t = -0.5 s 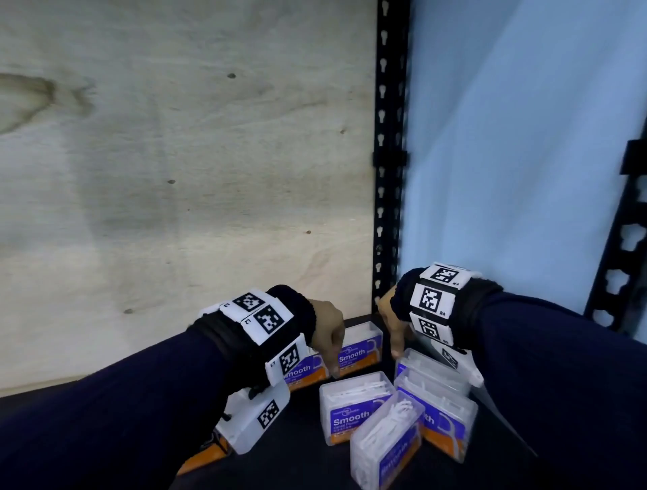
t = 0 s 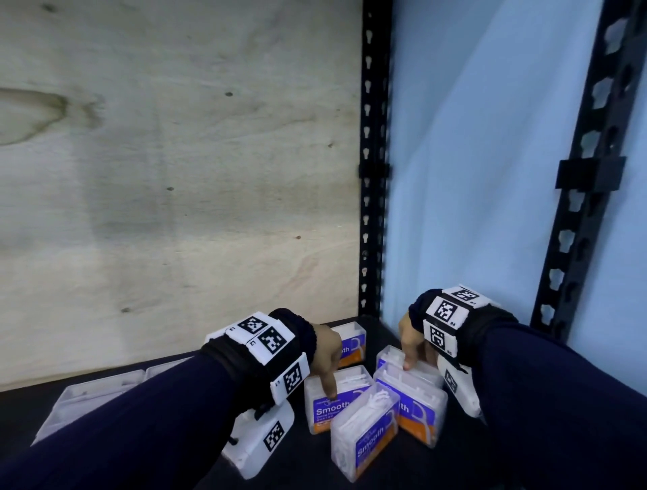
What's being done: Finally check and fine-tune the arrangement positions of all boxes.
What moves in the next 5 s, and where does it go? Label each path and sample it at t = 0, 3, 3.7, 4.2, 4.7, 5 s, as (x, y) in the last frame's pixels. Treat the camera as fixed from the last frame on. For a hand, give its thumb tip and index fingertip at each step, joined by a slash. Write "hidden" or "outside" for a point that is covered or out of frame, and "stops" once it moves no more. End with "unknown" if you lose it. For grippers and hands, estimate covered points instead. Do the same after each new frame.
purple Smooth floss pick box: (338, 399) (307, 376) (307, 376) (307, 376) hidden hidden
purple Smooth floss pick box: (406, 367) (339, 360) stops
purple Smooth floss pick box: (365, 431) (355, 438) (306, 402) (307, 398) (316, 396) (313, 395)
purple Smooth floss pick box: (413, 406) (406, 403) (357, 382) (358, 382) (353, 382) (351, 383)
left hand: (334, 393)/(325, 375) (356, 427)/(341, 396) (295, 388)/(289, 370) (294, 384)/(297, 363) (291, 383)/(300, 336) (288, 409)/(297, 338)
right hand: (407, 365)/(419, 365) (407, 383)/(401, 368) (369, 372)/(350, 351) (370, 370)/(351, 344) (359, 386)/(340, 326) (352, 392)/(338, 328)

